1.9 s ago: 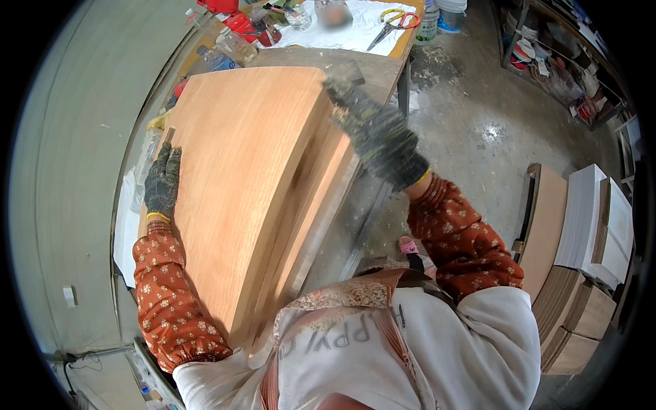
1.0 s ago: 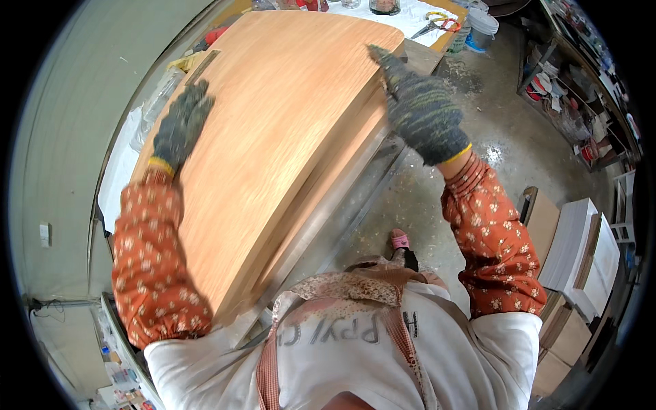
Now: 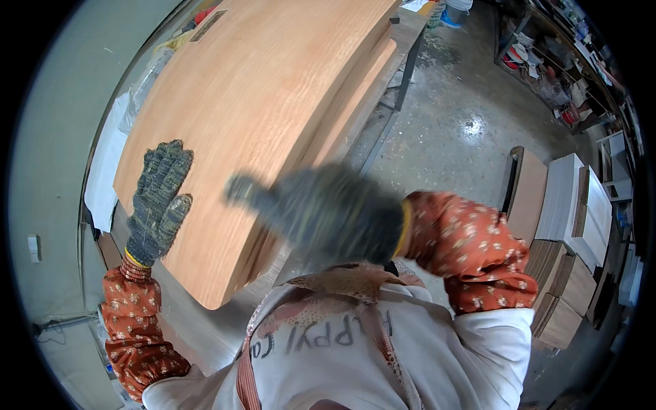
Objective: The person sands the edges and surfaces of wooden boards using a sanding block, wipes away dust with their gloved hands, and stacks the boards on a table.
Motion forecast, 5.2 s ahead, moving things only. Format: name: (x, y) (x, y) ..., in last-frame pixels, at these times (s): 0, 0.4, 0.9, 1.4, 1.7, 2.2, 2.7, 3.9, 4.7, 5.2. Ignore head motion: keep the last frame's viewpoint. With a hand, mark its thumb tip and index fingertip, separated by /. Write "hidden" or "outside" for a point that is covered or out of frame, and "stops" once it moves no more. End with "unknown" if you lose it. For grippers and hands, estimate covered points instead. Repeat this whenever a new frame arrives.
light wooden board with rectangular slot: (251, 102) (249, 105) (249, 111) (235, 118) (238, 110) (240, 124) (241, 122) (263, 100) (263, 125) (261, 124)
thin metal scraper blade: (234, 195) (354, 40) (327, 67) (332, 46) (219, 232) (220, 272) (247, 234) (238, 319) (344, 239) (350, 134)
left hand: (189, 198)/(188, 156) (188, 200)/(185, 158) (185, 199)/(183, 161) (182, 196)/(180, 158) (181, 192)/(178, 154) (190, 187)/(190, 151) (193, 190)/(199, 162) (177, 144)/(183, 119) (149, 184)/(132, 171) (168, 244)/(150, 221)
right hand: (286, 208)/(261, 171) (347, 102)/(342, 57) (321, 147)/(303, 98) (328, 104)/(321, 61) (270, 251)/(232, 203) (277, 266)/(245, 229) (289, 253)/(248, 218) (289, 272)/(257, 233) (357, 262)/(330, 239) (378, 161)/(348, 130)

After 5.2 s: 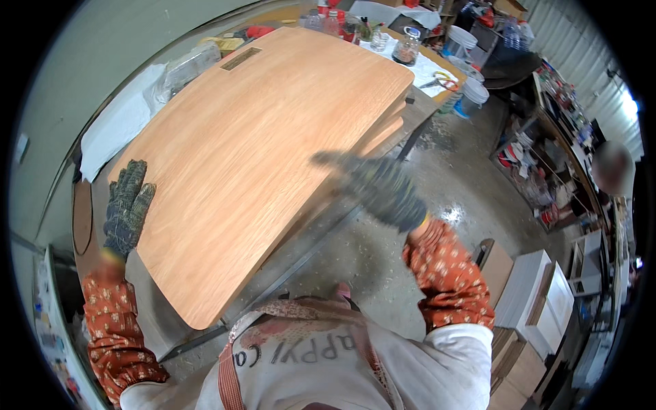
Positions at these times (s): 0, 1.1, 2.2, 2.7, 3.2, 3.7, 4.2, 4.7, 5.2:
light wooden board with rectangular slot: (261, 138) (245, 144) (263, 145) (262, 146) (251, 128) (241, 120) (238, 120) (243, 115) (251, 113)
thin metal scraper blade: (321, 159) (365, 106) (229, 274) (355, 149) (332, 146) (319, 106) (288, 164) (277, 196) (306, 200)
left hand: (147, 193)/(142, 168) (130, 201)/(138, 184) (138, 146)/(147, 128) (142, 191)/(138, 170) (185, 219)/(172, 169) (215, 226)/(229, 176) (200, 223)/(220, 178) (205, 221)/(221, 178) (231, 215)/(242, 161)
right hand: (336, 187)/(320, 156) (355, 165)/(348, 128) (248, 296)/(235, 268) (358, 179)/(359, 158) (368, 172)/(334, 134) (337, 148)/(322, 107) (306, 194)/(283, 164) (306, 200)/(286, 171) (325, 217)/(303, 186)

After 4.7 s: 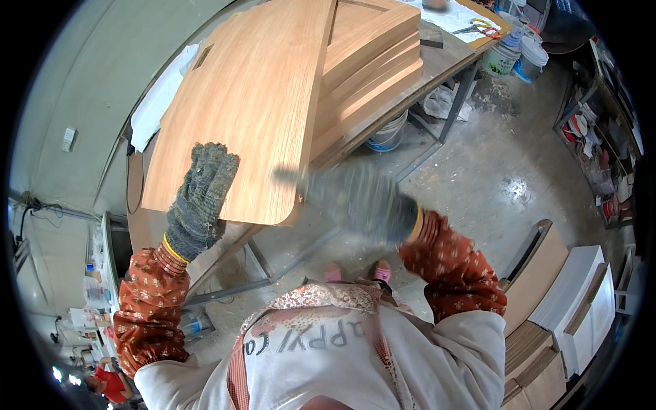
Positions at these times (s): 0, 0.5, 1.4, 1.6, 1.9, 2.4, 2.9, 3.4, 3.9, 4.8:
light wooden board with rectangular slot: (251, 92) (255, 90) (280, 89) (281, 88) (274, 96) (264, 93) (253, 103) (251, 110) (257, 112) (261, 105)
thin metal scraper blade: (284, 176) (313, 180) (366, 148) (388, 144) (211, 207) (407, 126) (417, 66) (429, 73) (357, 112) (378, 94)
left hand: (225, 201)/(233, 160) (250, 193)/(249, 141) (164, 174)/(161, 157) (172, 182)/(175, 166) (172, 174)/(181, 175) (175, 174)/(181, 170) (199, 235)/(184, 197) (210, 225)/(217, 189) (214, 223)/(218, 186) (216, 223)/(218, 186)
right hand: (322, 177)/(287, 151) (337, 198)/(307, 166) (373, 206)/(368, 156) (388, 202)/(379, 149) (243, 236)/(226, 193) (385, 163)/(400, 123) (411, 102)/(424, 71) (442, 120)/(441, 73) (365, 166)/(350, 118) (374, 151)/(375, 100)

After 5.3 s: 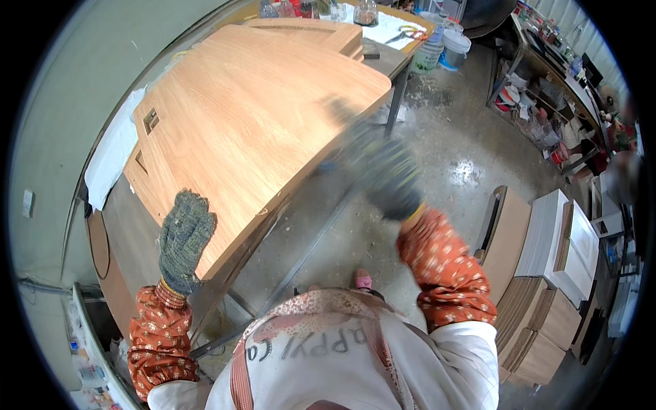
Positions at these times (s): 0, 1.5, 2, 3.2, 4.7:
light wooden board with rectangular slot: (246, 123) (255, 118) (271, 96) (283, 65) (278, 82)
thin metal scraper blade: (338, 110) (376, 113) (392, 101) (369, 113) hidden
left hand: (213, 246)/(212, 216) (218, 268)/(206, 210) (287, 203)/(292, 131) (362, 151)/(344, 101) (307, 147)/(318, 97)
right hand: (354, 152)/(347, 126) (387, 136)/(378, 119) (405, 129)/(400, 114) (390, 121)/(372, 109) (389, 142)/(373, 126)

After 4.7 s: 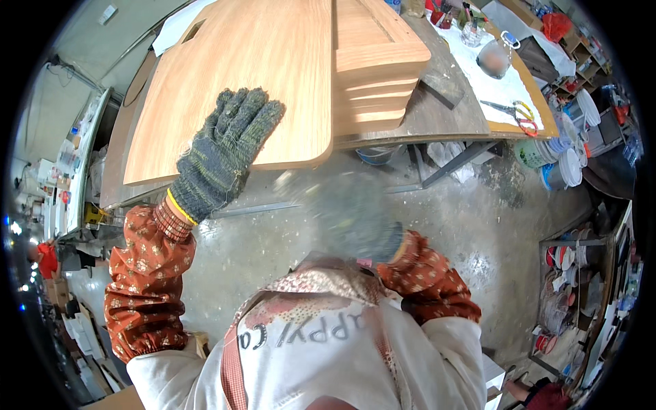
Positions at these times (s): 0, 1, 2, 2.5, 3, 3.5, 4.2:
light wooden board with rectangular slot: (251, 67) (250, 71) (250, 64) (258, 51) (261, 52) (263, 61) (250, 64)
thin metal scraper blade: hidden (330, 126) (368, 106) (393, 90) (384, 90) (374, 97) (182, 146)
left hand: (241, 145)/(278, 105) (247, 151)/(272, 103) (244, 141)/(277, 96) (301, 115)/(323, 72) (188, 162)/(197, 116) (165, 170)/(162, 132) (178, 180)/(173, 145)
right hand: (317, 202)/(295, 176) (319, 171)/(317, 134) (367, 122)/(380, 97) (399, 131)/(393, 105) (369, 132)/(372, 87) (354, 133)/(366, 88) (241, 165)/(219, 130)

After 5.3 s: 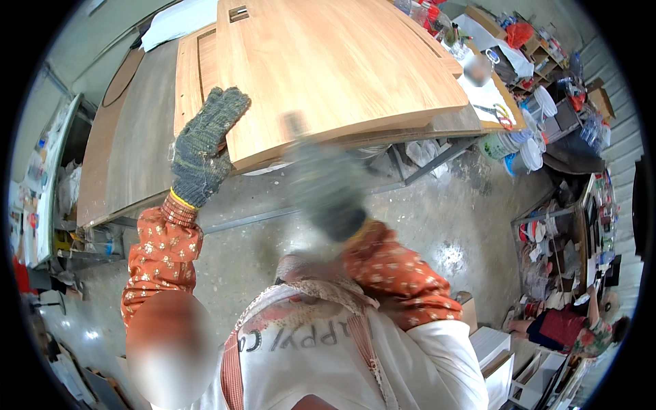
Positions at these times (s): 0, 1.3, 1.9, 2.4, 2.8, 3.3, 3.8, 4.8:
light wooden board with rectangular slot: (323, 53) (286, 54) (298, 53) (319, 59) (321, 62) (326, 63) (319, 46) (303, 41)
thin metal scraper blade: (294, 125) (380, 103) (266, 147) (495, 120) (267, 142) (435, 104) (447, 111) (374, 101)
left hand: (234, 139)/(245, 101) (232, 124)/(253, 100) (232, 124)/(253, 103) (224, 131)/(243, 100) (244, 135)/(280, 86) (254, 138)/(298, 104) (332, 164)/(369, 122) (210, 70)/(226, 38)
right hand: (313, 159)/(311, 122) (369, 138)/(382, 103) (279, 180)/(275, 139) (477, 127)/(494, 114) (296, 158)/(295, 129) (408, 120)/(435, 97) (429, 144)/(438, 124) (350, 135)/(355, 112)

